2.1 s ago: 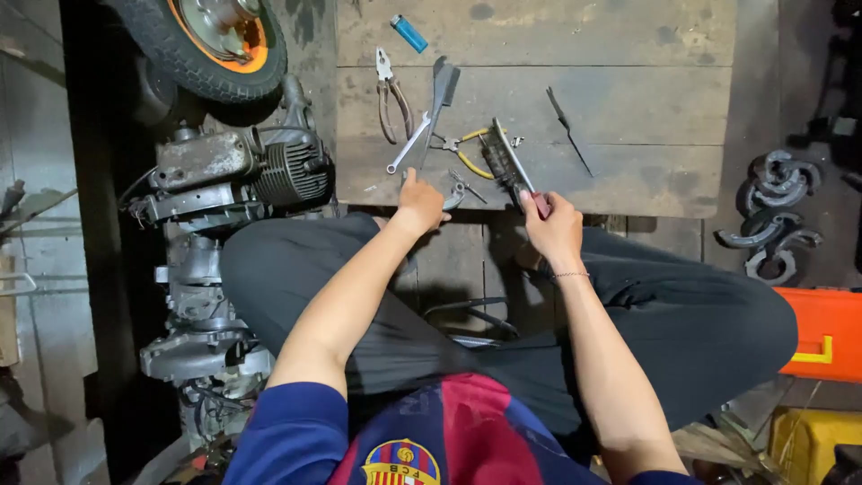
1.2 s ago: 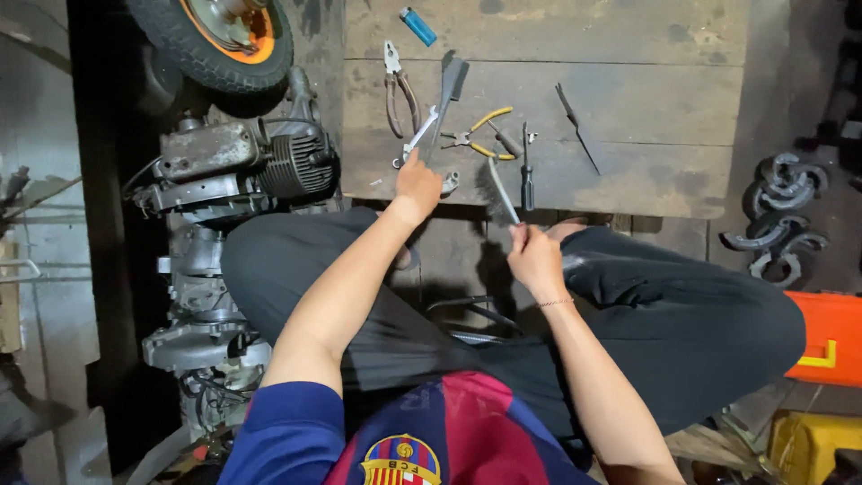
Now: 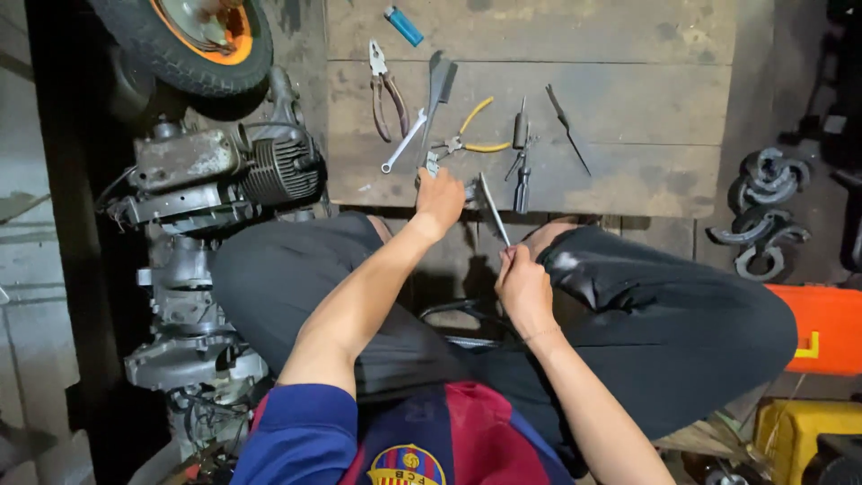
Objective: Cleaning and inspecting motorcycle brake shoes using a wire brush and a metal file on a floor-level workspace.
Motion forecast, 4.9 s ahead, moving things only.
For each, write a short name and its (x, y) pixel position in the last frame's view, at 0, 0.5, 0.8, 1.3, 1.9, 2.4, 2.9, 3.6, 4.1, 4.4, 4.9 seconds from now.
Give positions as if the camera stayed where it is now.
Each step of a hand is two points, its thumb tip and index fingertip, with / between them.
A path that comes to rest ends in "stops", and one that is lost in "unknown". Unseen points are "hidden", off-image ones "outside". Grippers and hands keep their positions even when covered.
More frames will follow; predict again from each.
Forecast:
wire brush with red handle: (498, 222) (511, 220) (502, 208) (501, 206) (503, 203) (505, 197) (498, 207) (499, 198) (499, 205) (499, 200) (505, 210)
right hand: (503, 253)/(510, 258) (512, 246)/(521, 258) (506, 239)/(514, 250) (501, 233)/(507, 243) (503, 232)/(508, 236) (506, 225)/(514, 234) (503, 241)/(513, 251) (500, 229)/(510, 238) (500, 237)/(509, 248) (506, 229)/(513, 241) (506, 239)/(517, 252)

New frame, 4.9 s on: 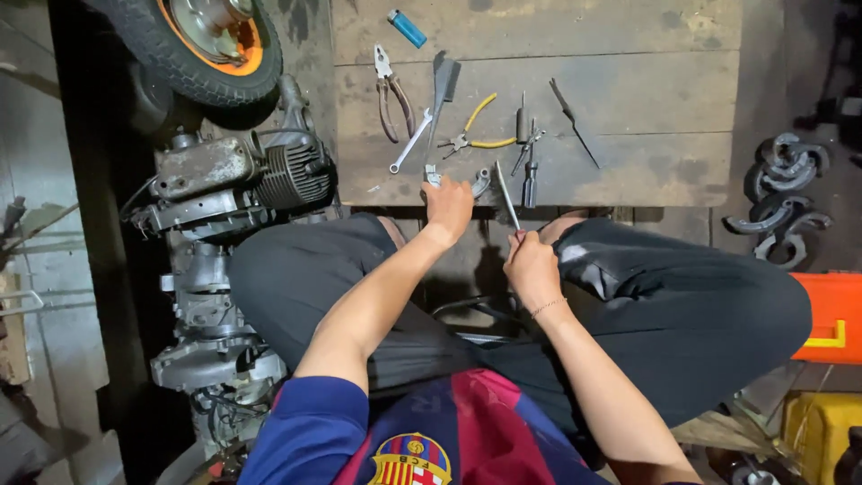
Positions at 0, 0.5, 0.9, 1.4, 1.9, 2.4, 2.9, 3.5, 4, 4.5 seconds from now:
wire brush with red handle: (510, 207) (506, 197) (499, 197) (497, 196) (503, 184) (500, 213) (516, 201) (501, 202) (498, 216) (506, 197)
right hand: (512, 235)/(524, 248) (508, 223)/(517, 234) (504, 227)/(511, 234) (501, 224)/(511, 237) (505, 213)/(515, 223) (510, 247)/(518, 257) (518, 231)/(528, 243) (507, 233)/(516, 243) (503, 246)/(511, 258) (514, 225)/(523, 237)

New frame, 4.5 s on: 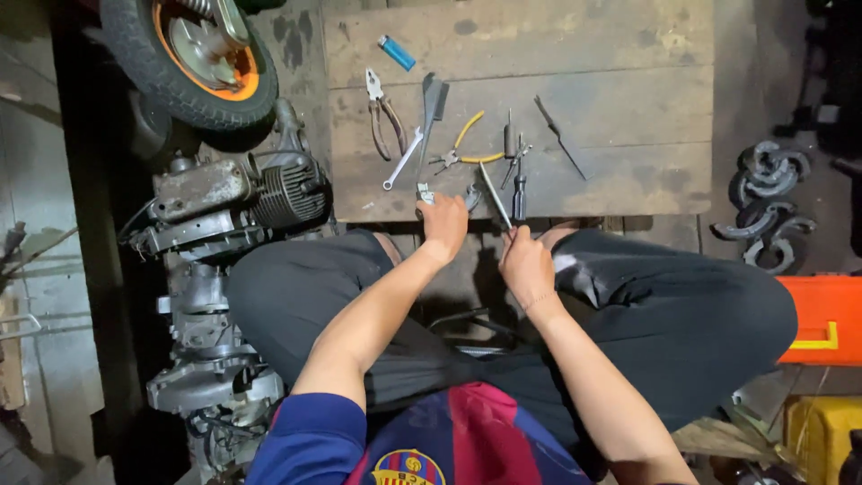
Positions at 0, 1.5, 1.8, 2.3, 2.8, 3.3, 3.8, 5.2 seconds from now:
wire brush with red handle: (500, 206) (497, 210) (497, 209) (491, 222) (496, 207) (496, 201) (488, 217) (503, 207)
right hand: (509, 233)/(518, 244) (506, 240)/(513, 250) (503, 236)/(511, 247) (498, 252)/(506, 264) (500, 236)/(508, 246) (500, 231)/(510, 241) (496, 247)/(508, 257) (509, 236)/(519, 247)

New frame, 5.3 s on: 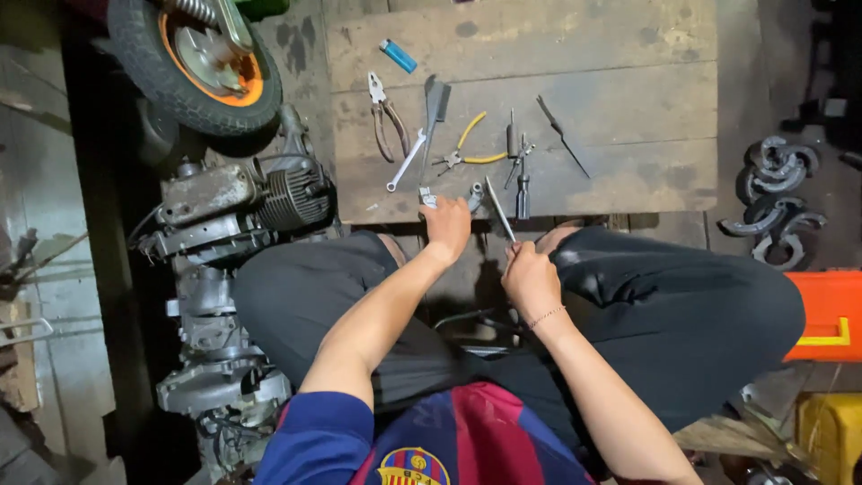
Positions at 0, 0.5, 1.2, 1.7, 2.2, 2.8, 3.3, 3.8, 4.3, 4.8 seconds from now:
wire brush with red handle: (502, 218) (504, 207) (501, 201) (522, 173) (608, 82) (600, 90) stops
curved grey metal brake shoe: (453, 212) (454, 214) (454, 216) (456, 201) (479, 176) (462, 166) (469, 169) (485, 177) stops
left hand: (453, 202)/(454, 212) (456, 207)/(456, 215) (455, 208)/(455, 217) (460, 198)/(460, 203) (482, 159)/(480, 177) (457, 150)/(461, 162) (468, 156)/(470, 149) (485, 162)/(485, 154) (485, 170)/(474, 155) (486, 178)/(483, 156)
right hand: (509, 251)/(521, 262) (507, 232)/(516, 242) (505, 227)/(517, 239) (524, 208)/(530, 224) (626, 116)/(606, 154) (622, 117)/(593, 163) (614, 125)/(588, 170) (622, 125)/(593, 168) stops

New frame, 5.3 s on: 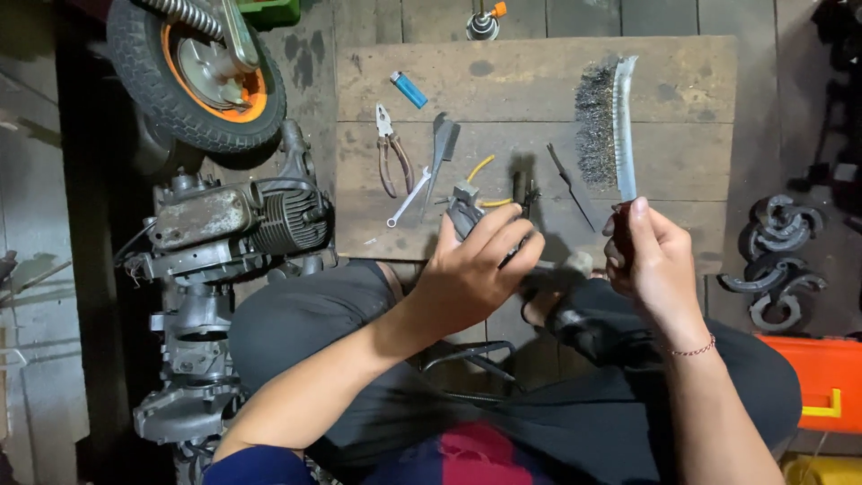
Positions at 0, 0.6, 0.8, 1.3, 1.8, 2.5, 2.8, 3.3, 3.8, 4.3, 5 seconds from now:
wire brush with red handle: (622, 164) (623, 163) (624, 162) (645, 157) (691, 153) (557, 199) (525, 215) (531, 203) (547, 193) (677, 164) (594, 176)
curved grey metal brake shoe: (515, 260) (521, 201) (507, 184) (551, 175) (546, 196) (507, 132) (508, 138) (516, 149) (512, 146) (530, 162) (537, 245)
left hand: (527, 247)/(541, 230) (537, 245)/(526, 201) (538, 250)/(523, 224) (539, 262)/(548, 217) (511, 214)/(509, 189) (485, 206)/(477, 181) (471, 195)/(452, 180) (484, 185)/(469, 171) (482, 186)/(464, 174) (469, 167)/(471, 140) (513, 208)/(512, 173)
right hand: (643, 199)/(607, 234) (640, 199)/(606, 234) (645, 199)/(608, 235) (663, 200)/(619, 231) (689, 196)/(644, 219) (570, 242)/(578, 249) (541, 266)/(548, 278) (547, 258)/(555, 269) (560, 240)/(573, 259) (666, 210)/(628, 238) (549, 242)/(566, 244)

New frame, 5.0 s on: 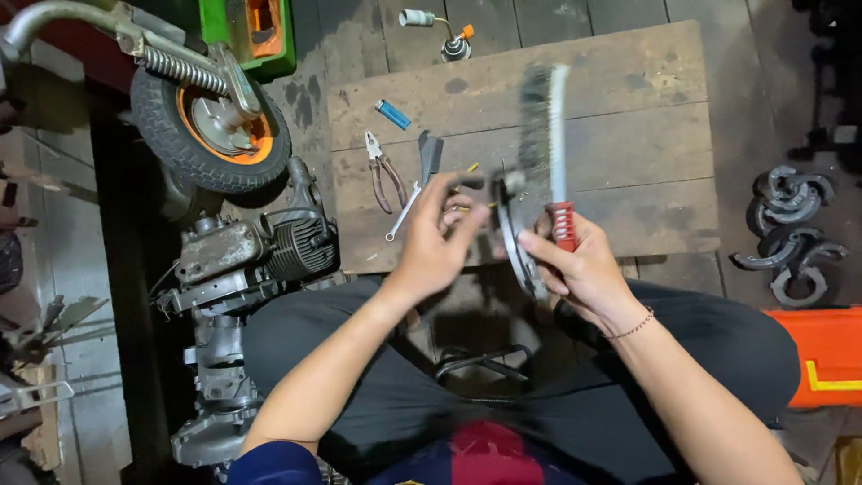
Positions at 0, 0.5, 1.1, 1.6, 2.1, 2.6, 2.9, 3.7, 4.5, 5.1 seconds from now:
wire brush with red handle: (556, 168) (607, 150) (678, 126) (609, 140) (488, 225) (485, 226) (485, 212) (498, 204) (555, 204) (493, 226)
curved grey metal brake shoe: (513, 240) (536, 194) (522, 208) (469, 208) (427, 189) (422, 186) (425, 187) (427, 182) (441, 192) (435, 195)
left hand: (484, 208)/(479, 177) (532, 262)/(513, 232) (477, 236)/(476, 217) (458, 240)/(425, 226) (442, 203)/(403, 214) (435, 214)/(403, 219) (436, 213)/(406, 220) (433, 192)/(404, 215) (448, 229)/(413, 223) (454, 245)/(426, 230)
right hand: (523, 236)/(541, 236) (533, 200)/(559, 213) (555, 203)/(600, 209) (542, 217)/(566, 222) (503, 262)/(521, 269) (511, 255)/(530, 274) (517, 244)/(534, 262) (524, 239)/(535, 254) (568, 231)/(554, 234) (517, 248)/(528, 268)

